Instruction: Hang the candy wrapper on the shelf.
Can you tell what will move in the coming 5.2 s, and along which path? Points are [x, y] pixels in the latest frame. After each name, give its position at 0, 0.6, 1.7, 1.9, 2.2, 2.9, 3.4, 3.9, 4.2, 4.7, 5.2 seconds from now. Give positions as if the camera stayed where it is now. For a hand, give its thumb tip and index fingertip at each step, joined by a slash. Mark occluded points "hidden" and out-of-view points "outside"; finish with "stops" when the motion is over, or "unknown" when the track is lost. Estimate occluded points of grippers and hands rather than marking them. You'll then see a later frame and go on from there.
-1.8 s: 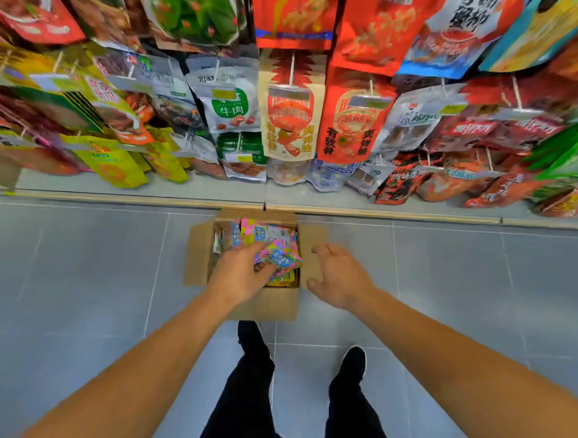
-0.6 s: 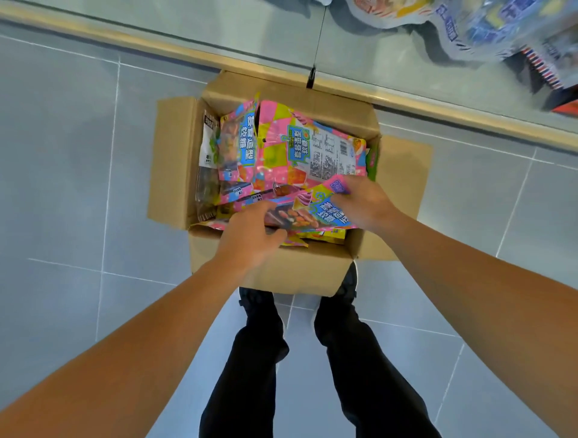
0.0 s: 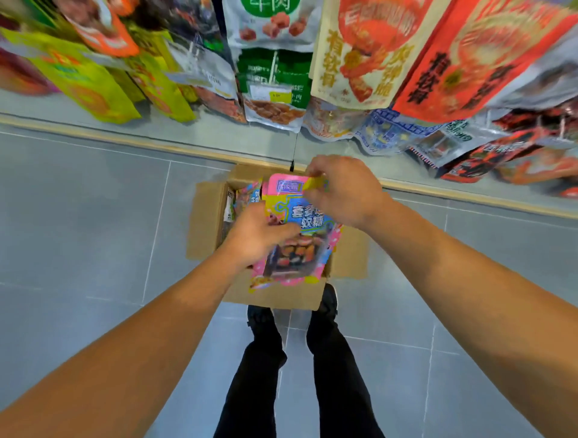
pink gummy candy packet: [296, 233] [376, 300] hidden hidden hidden hidden hidden hidden hidden hidden hidden
left hand: [291, 233]/[298, 214] [319, 168]/[328, 142] unknown
right hand: [306, 190]/[308, 180] [400, 325]/[442, 234] unknown

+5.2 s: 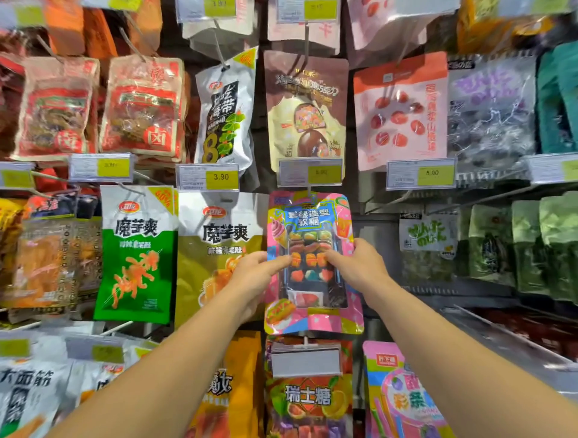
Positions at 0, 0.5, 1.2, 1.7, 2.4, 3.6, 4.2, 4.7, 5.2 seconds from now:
pink gummy candy packet: [312, 263] [304, 255] [291, 262] stops
left hand: [293, 259]/[289, 260] [278, 272]/[266, 265] outside unknown
right hand: [325, 253]/[337, 254] [323, 259]/[349, 255] outside unknown

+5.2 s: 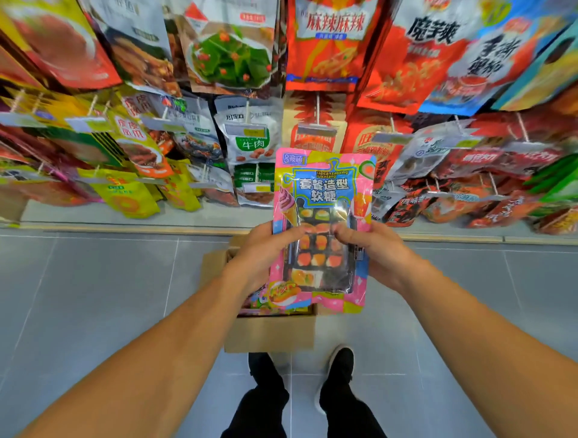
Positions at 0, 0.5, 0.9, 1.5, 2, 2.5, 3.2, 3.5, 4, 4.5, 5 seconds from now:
pink gummy candy packet: [321, 231] [564, 179] outside hidden hidden hidden hidden hidden hidden hidden hidden
left hand: [308, 231]/[308, 228] outside unknown
right hand: [334, 234]/[328, 229] outside outside unknown

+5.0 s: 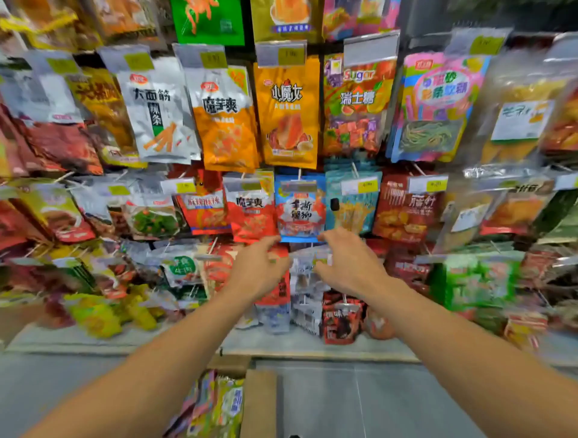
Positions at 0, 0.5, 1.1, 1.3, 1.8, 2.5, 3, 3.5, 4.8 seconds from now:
pink gummy candy packet: hidden hidden [166, 390] [166, 390] [166, 390] [163, 382] [128, 362] [167, 350] [355, 65]
left hand: [291, 259]/[281, 238] [220, 397]/[218, 377] [126, 412]/[137, 395] [124, 409]/[130, 399] [145, 415]/[149, 407] [149, 400]/[151, 394] [120, 360]/[127, 347] [154, 350]/[154, 347] [339, 79]/[337, 75]
right hand: [314, 261]/[320, 240] [246, 404]/[255, 372] [156, 417]/[173, 402] [155, 415]/[168, 403] [167, 401]/[177, 397] [175, 382]/[177, 386] [150, 318]/[152, 335] [210, 297]/[200, 308] [385, 56]/[390, 71]

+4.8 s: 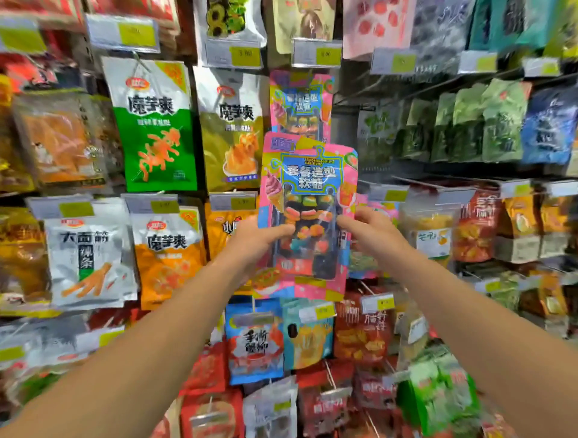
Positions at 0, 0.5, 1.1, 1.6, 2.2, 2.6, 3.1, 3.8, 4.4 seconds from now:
pink gummy candy packet: [305, 217] [286, 161] [311, 144] [321, 137] [319, 137] [316, 136] [310, 138] [308, 134] [302, 130]
clear price tag holder with yellow label: [316, 53] [316, 53] [324, 36] [324, 29] [321, 30] [318, 56] stops
left hand: [294, 230]/[291, 226] [278, 169]/[270, 167] [300, 145]/[302, 144] [310, 132]/[309, 128] [309, 134]/[305, 136] [306, 135]/[303, 135] [298, 134]/[287, 145] [295, 152]/[278, 146] [284, 223]/[272, 203]
right hand: [331, 215]/[336, 223] [327, 91]/[342, 81] [341, 47]/[347, 24] [340, 49]/[346, 16] [339, 54]/[345, 22] [347, 89]/[347, 72] [316, 140]/[323, 148] [315, 148]/[331, 142] [305, 228]/[314, 201]

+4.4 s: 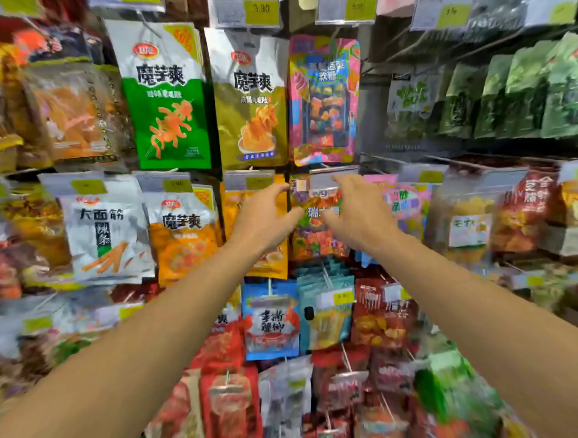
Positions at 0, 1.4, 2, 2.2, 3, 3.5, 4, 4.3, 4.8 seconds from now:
pink gummy candy packet: hidden hidden outside outside outside outside outside outside [323, 263]
left hand: [301, 209]/[289, 186] outside outside outside outside outside outside outside [312, 270]/[306, 269]
right hand: [324, 214]/[335, 184] outside outside outside outside outside outside outside [399, 252]/[401, 250]

